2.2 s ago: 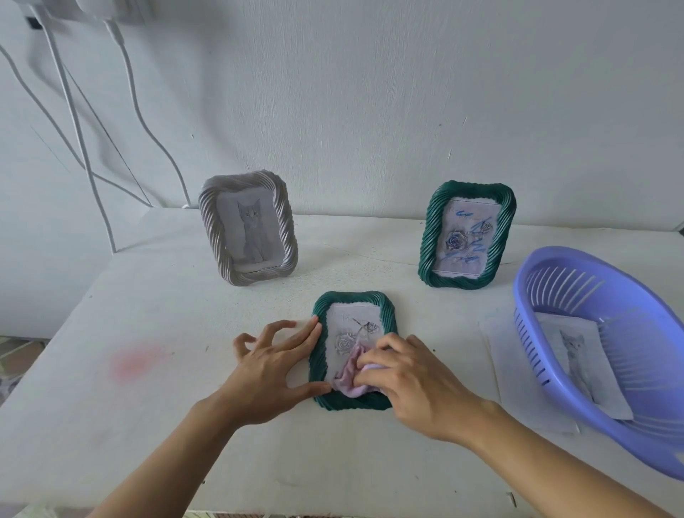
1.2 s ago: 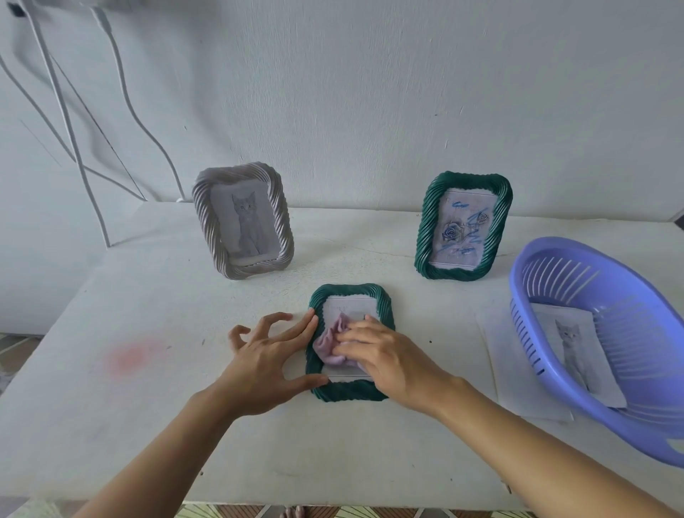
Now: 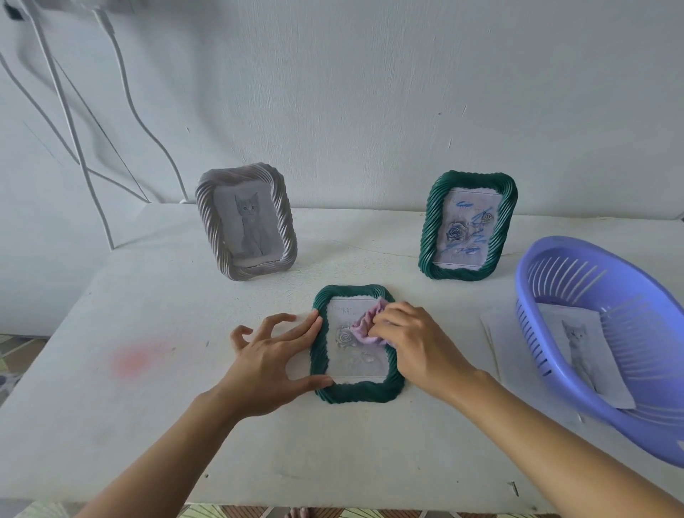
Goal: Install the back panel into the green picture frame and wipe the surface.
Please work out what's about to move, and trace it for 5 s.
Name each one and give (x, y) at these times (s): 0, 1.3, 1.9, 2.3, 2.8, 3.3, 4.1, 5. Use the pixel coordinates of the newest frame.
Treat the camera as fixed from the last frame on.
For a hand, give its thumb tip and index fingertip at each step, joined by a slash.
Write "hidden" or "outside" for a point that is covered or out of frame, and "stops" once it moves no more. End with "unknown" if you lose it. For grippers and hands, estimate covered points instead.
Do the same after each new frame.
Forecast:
pink wiping cloth: (369, 324) (350, 365) (354, 334) (350, 338) (229, 331) (222, 344) (207, 337) (207, 337)
left hand: (331, 377)/(324, 315) (333, 379)/(324, 314) (343, 330)/(341, 343) (333, 309)/(336, 305) (208, 300)/(219, 292) (199, 331)/(218, 317) (333, 328)/(321, 300) (312, 308)/(318, 306)
right hand: (395, 333)/(373, 338) (371, 372)/(340, 374) (372, 343)/(361, 327) (372, 343)/(364, 320) (370, 323)/(372, 303) (363, 331)/(372, 314) (388, 319)/(391, 301) (394, 309)/(387, 304)

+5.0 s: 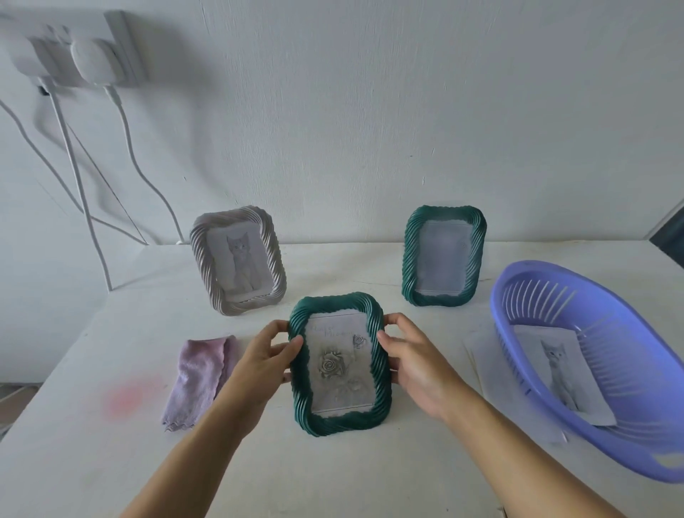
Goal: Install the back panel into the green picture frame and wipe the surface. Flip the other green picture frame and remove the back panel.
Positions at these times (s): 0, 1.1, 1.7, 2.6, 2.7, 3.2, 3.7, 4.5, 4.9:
green rope-pattern picture frame: (340, 364) (339, 287) (338, 252) stops
green picture frame with blue scribbles: (444, 256) (444, 256) (444, 256) (444, 256) (444, 256) (444, 256) (444, 255) (414, 269) (366, 350)
rose drawing paper: (443, 257) (443, 257) (443, 257) (443, 257) (443, 257) (443, 257) hidden hidden (366, 346)
left hand: (299, 339)/(305, 336) (302, 265)/(311, 263) (312, 246)/(305, 212) (310, 263)/(310, 223) (311, 265)/(307, 226) (390, 235)/(396, 220) (419, 254)/(425, 237) (364, 256)/(381, 238) (314, 327)/(323, 302)
right hand: (377, 336)/(370, 332) (376, 262)/(369, 267) (369, 230)/(363, 237) (371, 243)/(373, 214) (375, 245)/(378, 216) (469, 233)/(468, 224) (479, 231)/(474, 218) (461, 232)/(449, 209) (406, 310)/(395, 283)

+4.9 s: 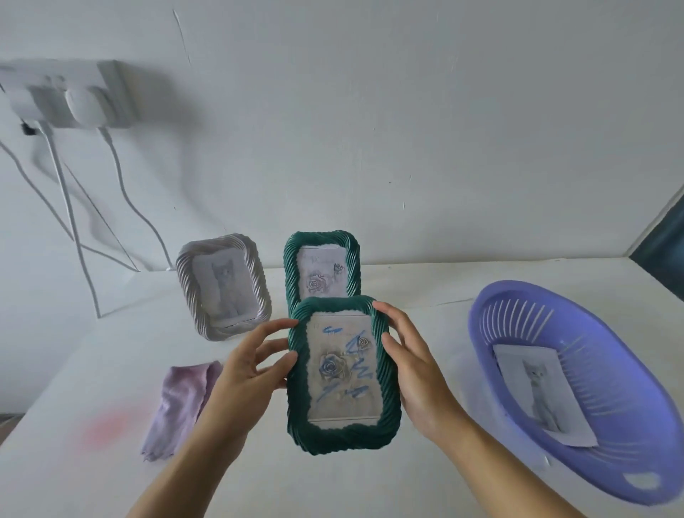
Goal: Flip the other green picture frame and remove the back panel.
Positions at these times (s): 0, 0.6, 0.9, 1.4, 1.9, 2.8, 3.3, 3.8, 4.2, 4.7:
green picture frame with blue scribbles: (343, 374) (347, 404) (351, 407) (370, 393) (306, 414) (335, 424) stops
brown cardboard back panel: hidden hidden hidden hidden (304, 421) (334, 425) stops
rose drawing paper: (343, 370) (346, 401) (349, 403) (367, 390) hidden hidden hidden hidden hidden hidden
left hand: (291, 352)/(299, 327) (303, 393)/(309, 372) (305, 402)/(316, 389) (331, 382)/(334, 370) (293, 388)/(294, 350) (310, 422)/(308, 385) (302, 385)/(307, 373) (314, 387)/(308, 370) stops
right hand: (382, 333)/(369, 307) (376, 364)/(376, 346) (378, 368)/(383, 352) (373, 340)/(374, 340) (314, 375)/(301, 367) (367, 383)/(363, 372) (365, 382)/(365, 370) (367, 381)/(362, 365) (367, 381)/(363, 368) (366, 382)/(366, 370)

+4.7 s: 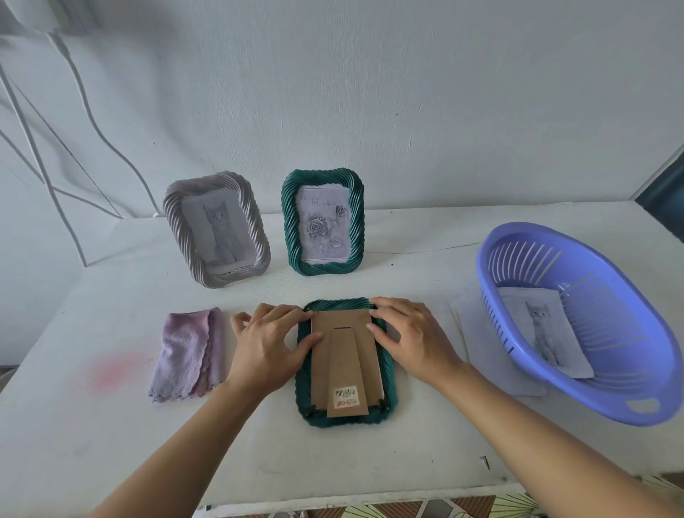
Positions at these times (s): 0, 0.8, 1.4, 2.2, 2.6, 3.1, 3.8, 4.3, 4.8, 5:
brown cardboard back panel: (345, 361) (345, 361) (345, 361) (345, 361) (345, 361) (345, 361) (336, 354) (342, 346) stops
left hand: (320, 330)/(310, 317) (316, 401)/(319, 360) (310, 388)/(321, 363) (304, 390)/(318, 368) (303, 388)/(319, 366) (309, 338)/(307, 323) (300, 350)/(310, 325) (291, 358)/(295, 332) (329, 339)/(341, 326) (329, 340)/(333, 315)
right hand: (372, 324)/(370, 313) (373, 382)/(366, 347) (372, 384)/(365, 351) (383, 380)/(363, 352) (391, 378)/(364, 350) (338, 339)/(355, 336) (320, 351)/(353, 331) (339, 335)/(343, 320) (343, 330)/(345, 314) (341, 330)/(343, 313)

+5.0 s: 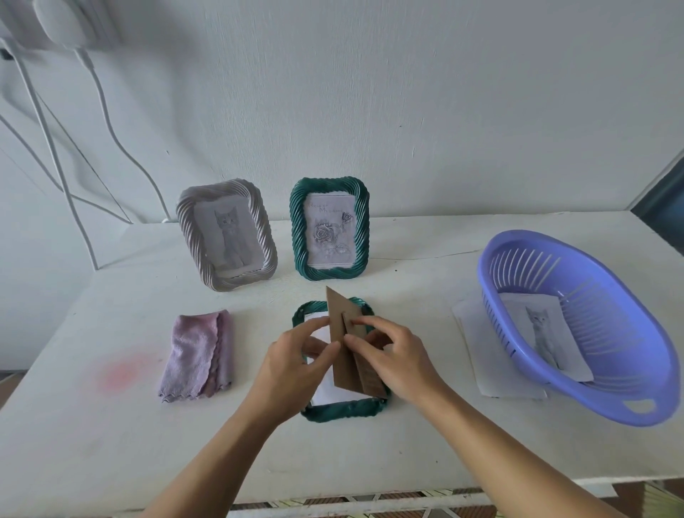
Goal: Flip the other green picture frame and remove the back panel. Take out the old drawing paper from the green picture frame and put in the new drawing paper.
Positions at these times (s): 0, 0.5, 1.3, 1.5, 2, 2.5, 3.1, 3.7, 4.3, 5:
brown cardboard back panel: (351, 344) (302, 306) (270, 351) (274, 352) (273, 351) (260, 347) stops
rose drawing paper: (325, 379) (325, 379) (325, 379) (325, 379) (325, 379) (325, 379) (325, 379) (353, 339) (378, 322) (466, 315)
left hand: (337, 341)/(341, 317) (271, 309)/(280, 286) (240, 359)/(240, 345) (239, 359)/(246, 347) (240, 352)/(258, 349) (338, 328)/(339, 307) (346, 333)/(338, 298) (339, 336)/(337, 302) (346, 321)/(353, 295) (420, 321)/(415, 288)
right hand: (348, 332)/(349, 316) (324, 307)/(320, 276) (285, 348)/(287, 316) (287, 351)/(293, 335) (291, 345)/(292, 328) (376, 317)/(376, 303) (360, 332)/(364, 301) (366, 326)/(368, 313) (397, 301)/(399, 286) (492, 314)/(480, 279)

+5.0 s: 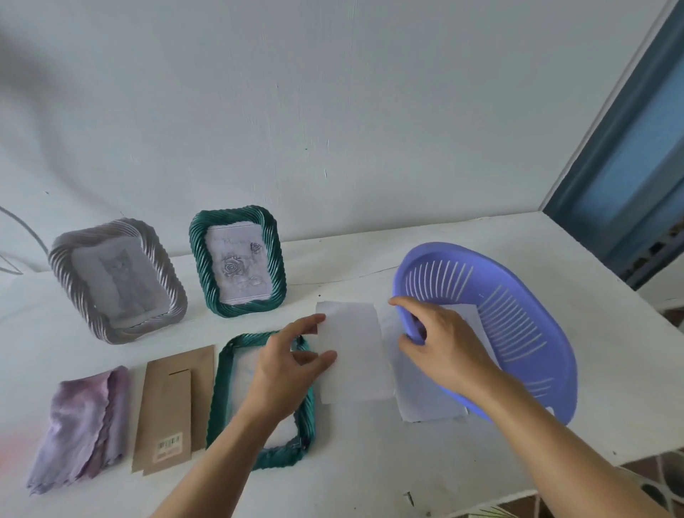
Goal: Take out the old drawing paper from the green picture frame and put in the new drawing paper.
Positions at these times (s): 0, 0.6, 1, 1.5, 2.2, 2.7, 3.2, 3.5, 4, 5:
rose drawing paper: (354, 351) (418, 366) (420, 386) (411, 391) stops
cat drawing paper: (467, 326) (467, 326) (467, 326) (467, 326) (467, 326) (465, 355) (467, 342) (469, 319) (385, 320) (247, 391)
purple plastic basket: (486, 336) (505, 326) (494, 332) (485, 342) (480, 344) stops
left hand: (332, 353)/(325, 317) (396, 366)/(386, 332) (408, 372)/(390, 346) (393, 316)/(394, 303) (411, 305)/(405, 274) (405, 307)/(395, 270) (409, 306)/(396, 271) (424, 303)/(402, 281) (396, 328)/(386, 280) (235, 384)/(231, 342)
right hand: (403, 336)/(389, 301) (428, 311)/(415, 277) (402, 331)/(392, 294) (409, 322)/(401, 296) (453, 327)/(451, 305) (467, 317)/(463, 307) (461, 296)/(471, 300) (473, 272)/(475, 278) (377, 265)/(378, 273) (271, 374)/(271, 344)

